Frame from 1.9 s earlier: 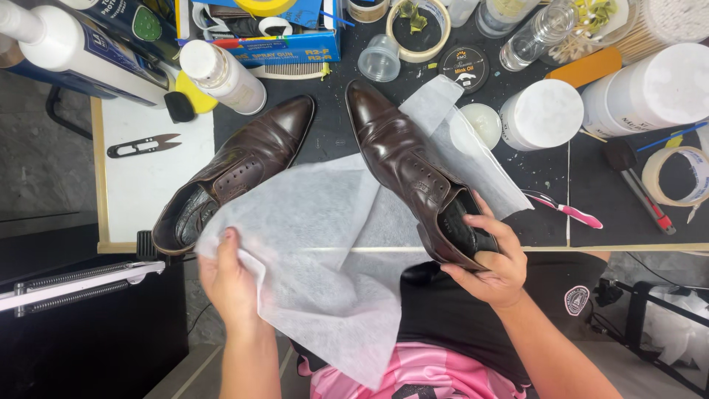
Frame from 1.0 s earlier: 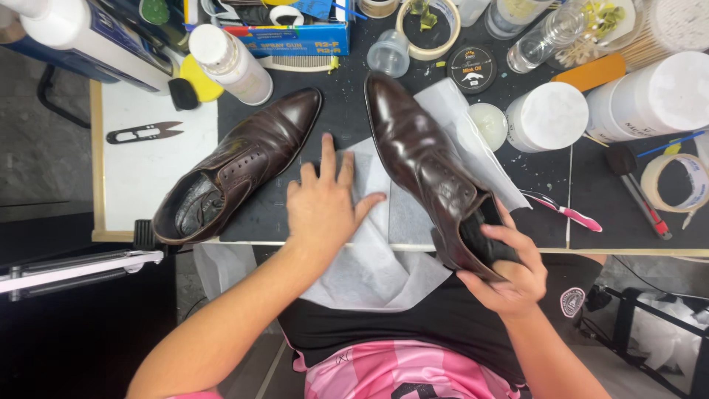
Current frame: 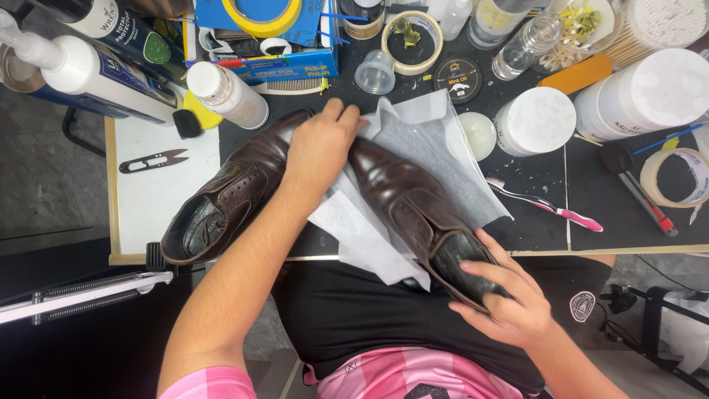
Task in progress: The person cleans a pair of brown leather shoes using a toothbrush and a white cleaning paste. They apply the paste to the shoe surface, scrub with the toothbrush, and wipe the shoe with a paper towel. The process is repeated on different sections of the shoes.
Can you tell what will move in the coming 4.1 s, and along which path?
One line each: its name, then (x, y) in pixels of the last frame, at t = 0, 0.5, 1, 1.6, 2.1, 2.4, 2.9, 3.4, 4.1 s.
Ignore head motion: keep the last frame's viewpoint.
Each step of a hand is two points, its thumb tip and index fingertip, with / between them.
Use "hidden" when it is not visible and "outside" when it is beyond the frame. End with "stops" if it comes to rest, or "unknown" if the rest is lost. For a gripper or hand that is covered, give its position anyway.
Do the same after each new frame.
brown leather shoe: (423, 219) (379, 139) (400, 133) stops
white paper towel: (382, 227) (405, 188) (420, 176) (406, 179) (406, 176) (399, 174) (397, 208) (416, 206) (418, 208)
round tin of white paste: (473, 136) (473, 136) (473, 136) (473, 136) (472, 135) (484, 128) (447, 140) (468, 140) (468, 140)
left hand: (363, 122)/(352, 116) (430, 303)/(421, 252) (396, 247)/(376, 202) (429, 299)/(433, 284) (471, 219)/(454, 190) (445, 227)/(437, 228) (452, 261)/(446, 255) (437, 267)/(441, 257) (289, 202)/(306, 187)
right hand: (450, 304)/(500, 305) (415, 261)/(424, 241) (483, 198)/(491, 186) (480, 176)/(490, 112) (481, 164)/(459, 95) (486, 163)/(487, 83) (436, 176)/(465, 97) (476, 201)/(494, 159) (505, 194)/(503, 189)

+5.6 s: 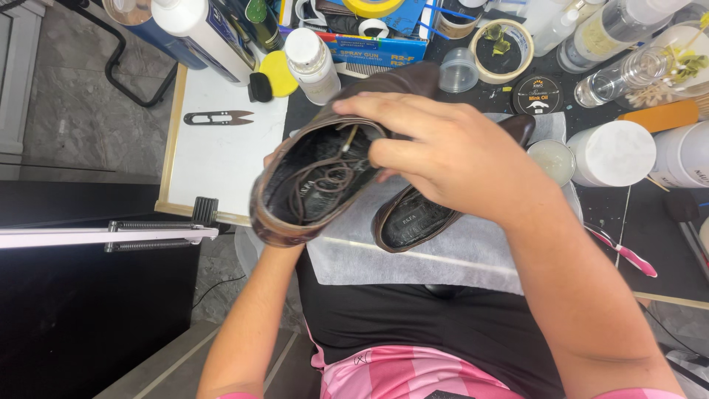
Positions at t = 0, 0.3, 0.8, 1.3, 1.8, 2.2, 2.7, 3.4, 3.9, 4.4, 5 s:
brown leather shoe: (427, 211) (427, 211) (427, 211) (427, 211) (427, 211) (427, 211) (427, 211) (483, 181) (450, 182) (444, 181) (440, 183)
brown leather shoe: (338, 150) (366, 148) (351, 151) (348, 156) (350, 163) stops
white paper towel: (443, 238) (444, 240) (448, 238) (437, 246) (517, 228) stops
round tin of white paste: (551, 164) (551, 164) (551, 164) (551, 164) (551, 164) (551, 164) (565, 168) (545, 166) stops
left hand: (335, 175)/(320, 149) (304, 152)/(306, 129) (279, 215)/(276, 231) (296, 247)/(288, 252) (289, 261)/(279, 256) (478, 124)/(470, 77) (455, 88)/(454, 77) (470, 205)/(429, 220) (440, 223)/(427, 204) (442, 202)/(435, 214) (423, 197)/(425, 222)
right hand: (387, 169)/(394, 157) (397, 174)/(384, 163) (371, 182)/(359, 175) (359, 191)/(351, 186) (421, 199)/(406, 173) (553, 212)/(597, 162) (538, 197)/(571, 124) (524, 202)/(557, 166) (524, 201)/(558, 162) (520, 201)/(544, 163) (446, 248)/(454, 188)

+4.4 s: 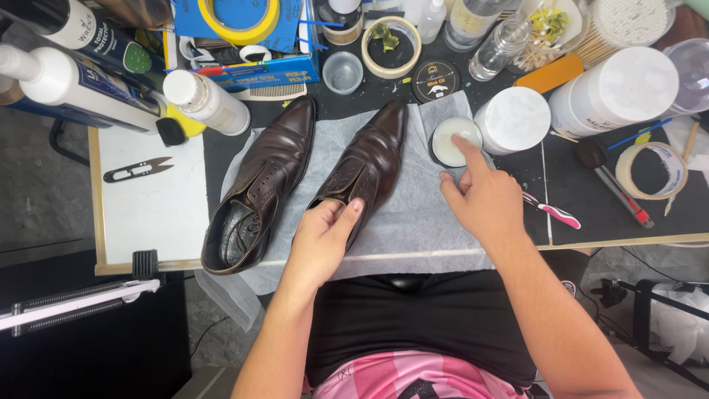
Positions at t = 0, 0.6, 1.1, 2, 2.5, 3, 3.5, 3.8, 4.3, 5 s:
left hand: (360, 200)/(363, 212) (348, 199)/(357, 221) (318, 189)/(349, 220) (306, 182)/(354, 204) (314, 178)/(360, 206) (344, 211)/(338, 197) (350, 198)/(350, 185) stops
right hand: (443, 180)/(455, 140) (382, 242)/(375, 183) (371, 246)/(369, 178) (364, 259)/(363, 190) (379, 255)/(383, 186) (435, 211)/(435, 170) (442, 194)/(444, 149) (390, 242)/(387, 183) (374, 250)/(367, 186) (370, 261)/(368, 204)

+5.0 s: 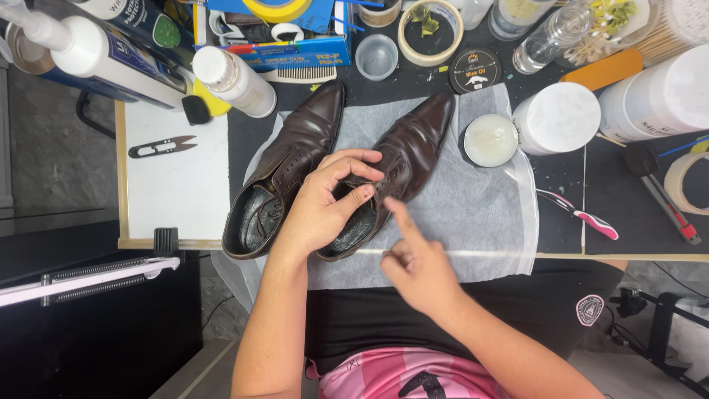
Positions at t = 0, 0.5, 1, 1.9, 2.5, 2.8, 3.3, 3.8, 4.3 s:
pink and white toothbrush: (573, 211) (573, 211) (573, 211) (573, 211) (635, 229) (531, 194) (521, 179) (411, 234) (400, 241)
right hand: (390, 259)/(392, 200) (388, 257)/(391, 198) (384, 261)/(390, 199) (468, 227)/(467, 205) (632, 240)/(640, 232) (543, 210)/(546, 193) (529, 198)/(526, 186) (413, 251)/(412, 242) (410, 250)/(410, 242)

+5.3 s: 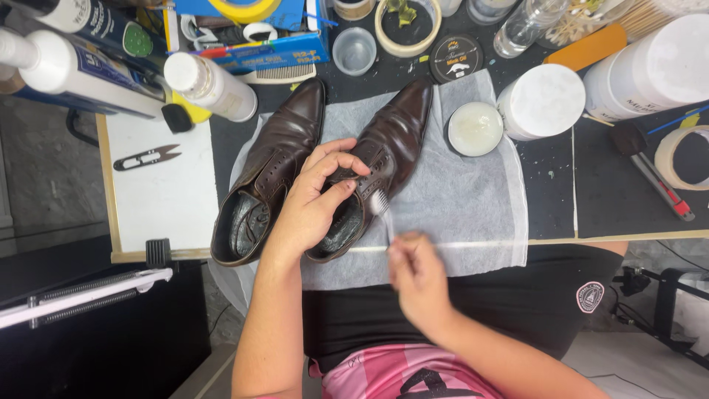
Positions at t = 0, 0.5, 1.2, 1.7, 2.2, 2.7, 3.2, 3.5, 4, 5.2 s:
brown leather shoe: (376, 170) (379, 166) (375, 169) (371, 167) (374, 165) (378, 181) (389, 193) (388, 201) (362, 176) (360, 169)
pink and white toothbrush: (392, 233) (400, 217) (412, 218) (531, 166) (553, 201) (556, 200) (575, 196) (576, 188) (552, 172) (580, 178)
left hand: (354, 188)/(363, 174) (357, 185)/(365, 165) (358, 184)/(361, 162) (345, 225)/(307, 183) (364, 255)/(325, 158) (355, 259)/(324, 143) (336, 290)/(323, 169) (333, 296)/(318, 177) (354, 259)/(299, 166) (365, 253)/(255, 213)
right hand: (394, 250)/(394, 246) (411, 224)/(409, 221) (416, 234)/(417, 228) (533, 184)/(540, 162) (554, 210)/(555, 195) (563, 208)/(562, 195) (587, 206)/(585, 199) (584, 197)/(588, 192) (556, 180)/(550, 160) (409, 236)/(384, 195)

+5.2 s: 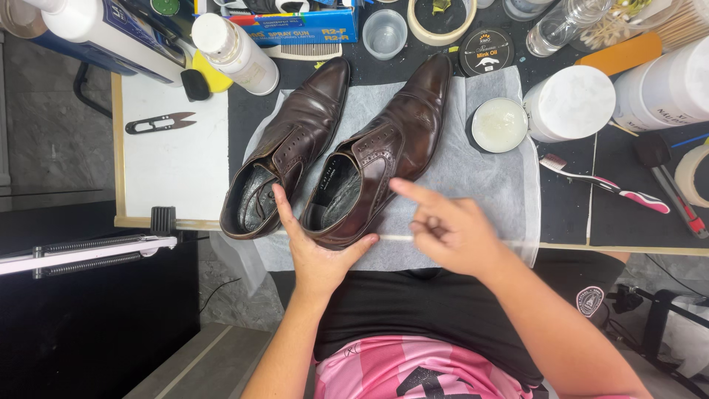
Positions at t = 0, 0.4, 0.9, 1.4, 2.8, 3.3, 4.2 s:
brown leather shoe: (380, 155) (384, 151) (375, 148) (377, 147) (378, 142) stops
left hand: (375, 240)/(270, 189) (382, 241)/(317, 195) (376, 239)/(316, 204) (378, 241)/(321, 199) (370, 238)/(323, 185) (370, 237)/(330, 163) (372, 237)/(338, 164)
right hand: (422, 227)/(403, 183) (399, 222)/(377, 161) (394, 238)/(350, 201) (400, 215)/(361, 180) (418, 200)/(393, 153) (394, 222)/(359, 199) (396, 219)/(358, 187)

